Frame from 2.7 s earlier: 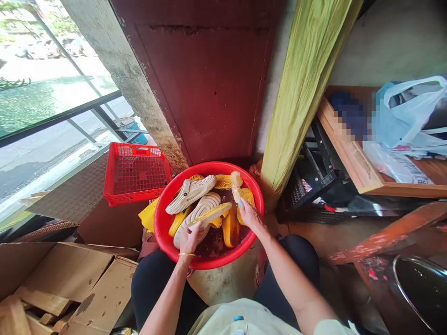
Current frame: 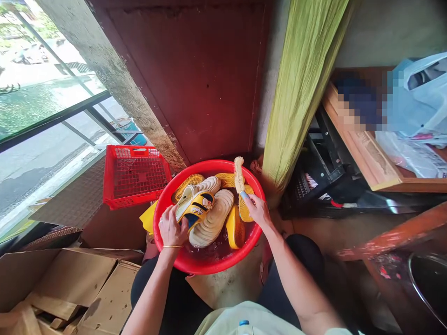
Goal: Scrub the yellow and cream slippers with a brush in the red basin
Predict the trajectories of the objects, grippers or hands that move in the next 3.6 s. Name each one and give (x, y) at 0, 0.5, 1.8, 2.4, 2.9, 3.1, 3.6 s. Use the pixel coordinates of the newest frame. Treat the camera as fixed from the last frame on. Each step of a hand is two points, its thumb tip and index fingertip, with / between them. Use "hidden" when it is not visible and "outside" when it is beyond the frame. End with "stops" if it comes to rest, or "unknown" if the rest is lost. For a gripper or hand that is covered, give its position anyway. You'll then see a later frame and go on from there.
scrub brush with blue handle: (240, 179) (250, 175) (236, 192) (241, 201) (238, 196) stops
yellow slipper with blue insole: (193, 211) (196, 224) stops
yellow slipper with teal insole: (225, 181) (230, 178) (217, 213) (225, 225) (222, 215) stops
left hand: (187, 217)/(182, 205) (233, 186)/(232, 174) (223, 221)/(206, 208) (234, 239)/(217, 218) (220, 227)/(222, 224) (222, 228)/(224, 221) (234, 229)/(230, 215)
right hand: (246, 198)/(245, 198) (255, 193)/(251, 195) (239, 209)/(238, 211) (243, 215)/(242, 210) (249, 215)/(246, 209) (246, 211)/(244, 206) (246, 218)/(243, 205)

